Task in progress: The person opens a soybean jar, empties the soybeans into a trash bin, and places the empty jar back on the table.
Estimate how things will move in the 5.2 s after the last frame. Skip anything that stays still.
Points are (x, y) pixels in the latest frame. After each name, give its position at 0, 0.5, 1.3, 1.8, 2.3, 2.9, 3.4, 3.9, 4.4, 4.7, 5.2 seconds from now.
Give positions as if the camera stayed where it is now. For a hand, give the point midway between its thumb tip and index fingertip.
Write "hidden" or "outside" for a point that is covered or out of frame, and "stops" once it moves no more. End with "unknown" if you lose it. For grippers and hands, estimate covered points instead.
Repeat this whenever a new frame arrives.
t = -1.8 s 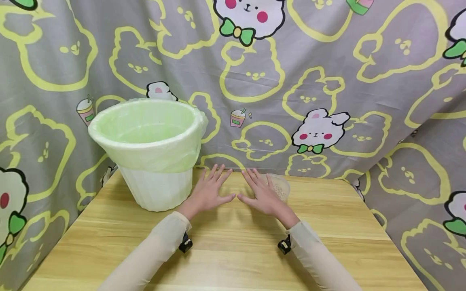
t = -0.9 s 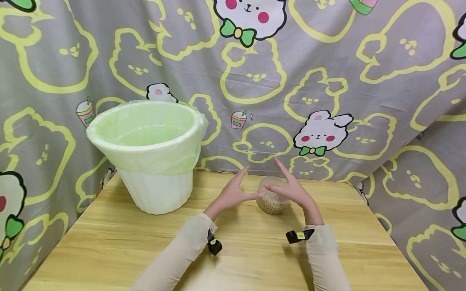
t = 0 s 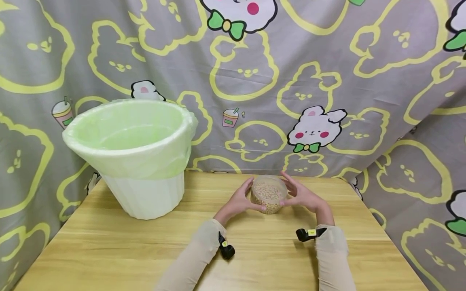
clear plastic jar: (269, 198) (267, 198) (263, 196) (240, 181) (223, 176) (229, 176) (227, 175) (230, 171) (231, 172) (235, 170) (240, 170)
translucent round lid: (269, 188) (268, 189) (265, 186) (243, 170) (229, 164) (233, 166) (231, 166) (236, 162) (235, 163) (238, 161) (232, 153)
left hand: (260, 192) (262, 194) (259, 188) (243, 170) (231, 164) (233, 166) (233, 164) (235, 161) (234, 162) (237, 160) (229, 151)
right hand: (282, 187) (277, 195) (276, 190) (257, 174) (238, 171) (240, 172) (239, 172) (243, 169) (241, 170) (244, 169) (243, 166)

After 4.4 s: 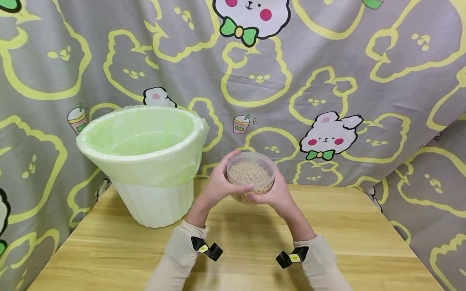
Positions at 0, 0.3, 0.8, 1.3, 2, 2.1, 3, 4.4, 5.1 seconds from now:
clear plastic jar: (250, 180) (253, 178) (256, 178) (266, 169) (280, 162) (279, 163) (274, 166) (270, 169) (253, 130)
translucent round lid: (250, 171) (253, 168) (247, 160) (233, 155) (243, 180) (245, 185) (244, 203) (241, 206) (241, 206)
left hand: (246, 169) (249, 166) (241, 158) (226, 155) (239, 178) (241, 182) (240, 201) (189, 141) (183, 142)
right hand: (254, 177) (257, 176) (256, 173) (268, 167) (283, 161) (283, 161) (278, 164) (275, 167) (257, 125)

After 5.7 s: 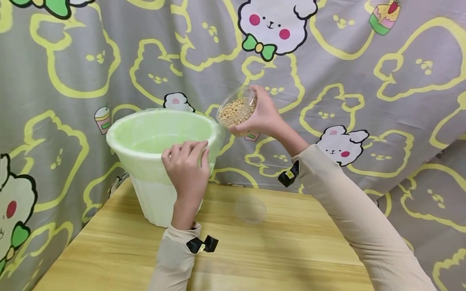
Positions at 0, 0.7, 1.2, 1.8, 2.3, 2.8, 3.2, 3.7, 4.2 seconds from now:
clear plastic jar: (237, 109) (222, 107) (221, 106) (219, 105) (217, 106) (214, 107) (210, 108) (207, 108) (204, 109)
right hand: (241, 107) (226, 104) (224, 104) (221, 103) (219, 104) (215, 105) (211, 106) (207, 106) (204, 108)

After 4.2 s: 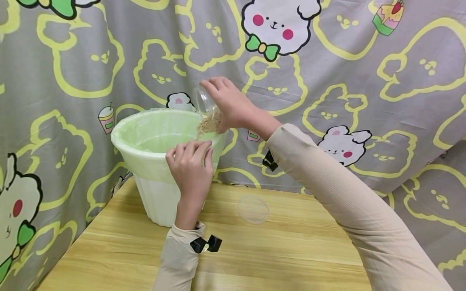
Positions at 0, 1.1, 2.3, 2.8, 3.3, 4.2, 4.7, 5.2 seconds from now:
clear plastic jar: (208, 109) (203, 112) (199, 115) (198, 111) (206, 111) (279, 138) (289, 171) (291, 191)
right hand: (208, 108) (203, 108) (200, 101) (201, 98) (208, 104) (284, 138) (293, 170) (293, 187)

